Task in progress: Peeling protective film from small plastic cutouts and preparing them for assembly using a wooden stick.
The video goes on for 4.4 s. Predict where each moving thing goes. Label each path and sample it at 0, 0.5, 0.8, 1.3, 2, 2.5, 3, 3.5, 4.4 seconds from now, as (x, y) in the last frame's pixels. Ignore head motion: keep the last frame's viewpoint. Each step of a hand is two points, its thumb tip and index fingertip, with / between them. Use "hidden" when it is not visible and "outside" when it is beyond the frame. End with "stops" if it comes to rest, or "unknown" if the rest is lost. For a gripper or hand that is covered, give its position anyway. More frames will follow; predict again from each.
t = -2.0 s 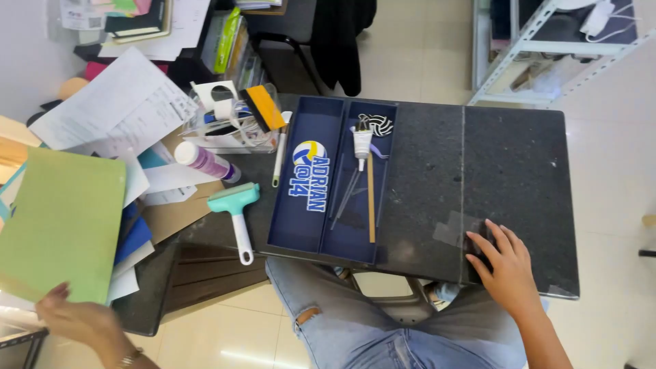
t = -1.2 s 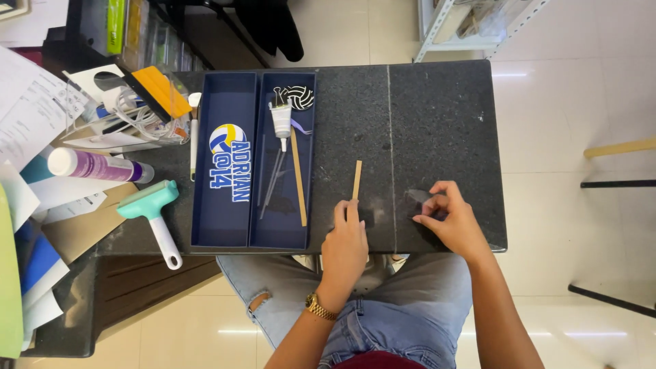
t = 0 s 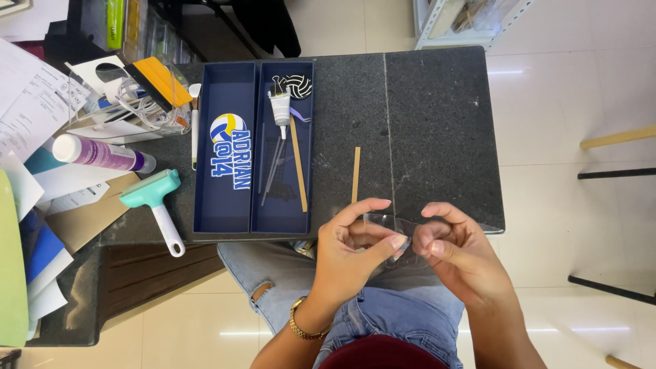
clear plastic cutout: (395, 236) (391, 233) (404, 238) (414, 235) (421, 233) (423, 230) (400, 209) (386, 192) (421, 207)
left hand: (403, 241)/(391, 207) (401, 236)/(387, 203) (407, 253)/(405, 215) (407, 239)/(409, 232) (412, 238)/(415, 237) (411, 231)/(417, 240) (377, 208)/(382, 206) (362, 194)/(363, 178) (418, 213)/(410, 180)
right hand: (432, 244)/(425, 213) (427, 237)/(418, 212) (418, 244)/(420, 219) (421, 244)/(431, 236) (417, 240)/(424, 243) (421, 237)/(423, 238) (492, 233)/(490, 240) (505, 179)/(501, 175) (437, 202)/(437, 201)

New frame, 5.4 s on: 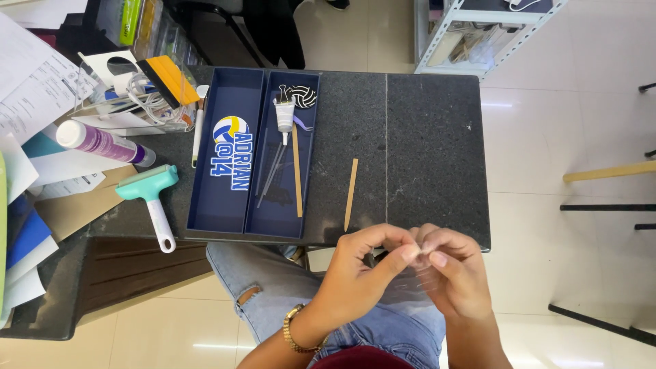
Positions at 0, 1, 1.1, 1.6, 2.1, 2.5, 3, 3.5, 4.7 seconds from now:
clear plastic cutout: (418, 261) (410, 244) (409, 242) (406, 244) (392, 229) (391, 229) (397, 237) (398, 237) (390, 242)
left hand: (415, 248)/(418, 252) (400, 250)/(408, 245) (397, 247)/(407, 243) (399, 237)/(405, 247) (386, 227)/(387, 238) (385, 225)/(386, 235) (394, 230)/(389, 245) (390, 227)/(396, 228) (379, 240)/(372, 241)
right hand: (431, 255)/(424, 254) (410, 245)/(416, 244) (409, 243)/(415, 242) (401, 244)/(413, 244) (397, 227)/(394, 235) (396, 226)/(397, 237) (404, 245)/(403, 239) (409, 236)/(401, 235) (403, 235)/(399, 246)

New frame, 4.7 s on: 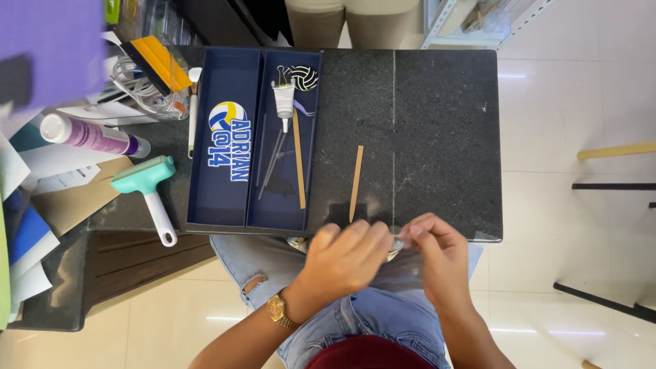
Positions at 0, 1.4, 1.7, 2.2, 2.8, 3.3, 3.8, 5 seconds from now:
clear plastic cutout: (400, 240) (410, 236) (414, 228) (417, 232) (425, 237) (423, 245) (413, 236) (392, 236)
left hand: (388, 242)/(381, 241) (401, 246)/(403, 237) (392, 235)/(406, 237) (400, 242)/(407, 240) (413, 258)/(412, 249) (415, 264)/(414, 259) (404, 254)/(402, 249) (385, 232)/(390, 234)
right hand: (414, 229)/(409, 241) (416, 250)/(412, 235) (421, 240)/(419, 244) (420, 243)/(420, 248) (423, 241)/(430, 243) (421, 248)/(425, 264) (410, 246)/(412, 244) (397, 233)/(398, 231)

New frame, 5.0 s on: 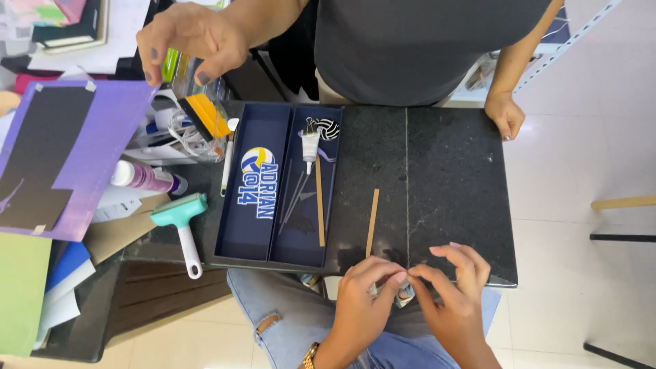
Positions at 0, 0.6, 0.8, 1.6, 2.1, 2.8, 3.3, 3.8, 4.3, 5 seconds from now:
clear plastic cutout: (407, 277) (408, 278) (416, 269) (431, 281) (436, 284) (430, 272) (443, 289) (443, 289) (433, 291) (422, 299)
left hand: (401, 272)/(405, 275) (403, 275)/(408, 278) (404, 277)/(416, 276) (410, 289)/(421, 286) (416, 288)/(425, 291) (407, 279)/(418, 274) (437, 296)/(442, 290) (431, 300)/(438, 297) (427, 299)/(427, 291) (424, 308)/(426, 309)
right hand: (412, 274)/(412, 272) (414, 276)/(411, 279) (416, 276)/(425, 275) (430, 285)/(427, 290) (440, 290)/(433, 294) (539, 261)/(533, 245) (450, 290)/(451, 285) (446, 296)/(442, 295) (436, 297)/(439, 291) (430, 292)/(429, 297)

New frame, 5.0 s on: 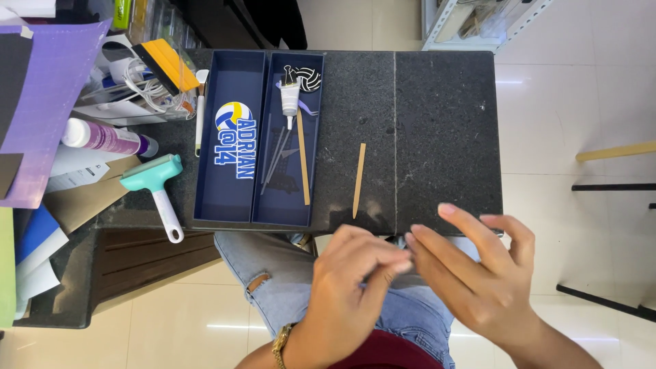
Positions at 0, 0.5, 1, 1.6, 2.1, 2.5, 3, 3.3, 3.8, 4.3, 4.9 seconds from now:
clear plastic cutout: (404, 249) (408, 254) (430, 216) (391, 206) (409, 194) (435, 209) (429, 204) (433, 212) (436, 196) (449, 205) (449, 210)
left hand: (406, 258)/(408, 259) (405, 263)/(403, 249) (397, 249)/(403, 240) (401, 252)/(405, 249) (392, 252)/(402, 252) (401, 256)/(411, 259) (406, 267)/(408, 264) (393, 261)/(400, 263) (390, 260)/(406, 251) (386, 260)/(402, 257) (388, 259)/(400, 265)
right hand: (413, 242)/(412, 247) (419, 258)/(418, 250) (401, 252)/(407, 249) (404, 254)/(412, 252) (409, 251)/(412, 254) (414, 255)/(413, 261) (410, 259)/(412, 264) (412, 261)/(410, 266) (411, 251)/(412, 255) (414, 254)/(407, 257) (411, 260)/(416, 261)

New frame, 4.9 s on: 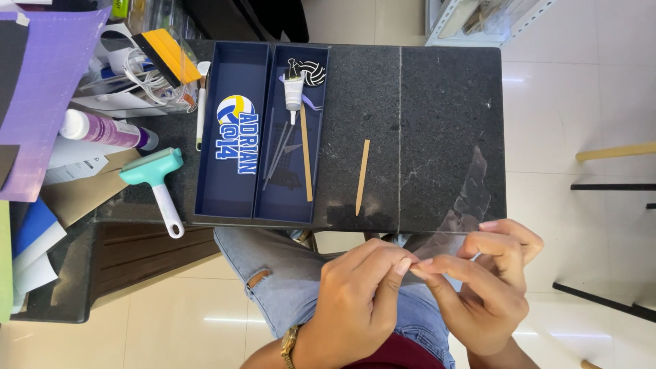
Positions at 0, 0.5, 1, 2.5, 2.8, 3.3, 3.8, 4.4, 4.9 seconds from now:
clear plastic cutout: (462, 210) (463, 210) (472, 210) (433, 211) (422, 217) (413, 210) (414, 225) (400, 219) (396, 212)
left hand: (400, 259)/(412, 265) (403, 264)/(416, 261) (405, 265)/(416, 266) (393, 276)/(392, 205) (412, 256)/(412, 263) (404, 243)/(405, 257) (412, 245)/(412, 246) (408, 246)/(410, 253) (418, 248)/(415, 245)
right hand: (421, 259)/(426, 261) (426, 258)/(422, 259) (428, 262)/(423, 265) (433, 243)/(429, 238) (432, 255)/(425, 254) (429, 242)/(422, 254) (418, 249)/(419, 248) (423, 247)/(417, 256) (422, 245)/(423, 241)

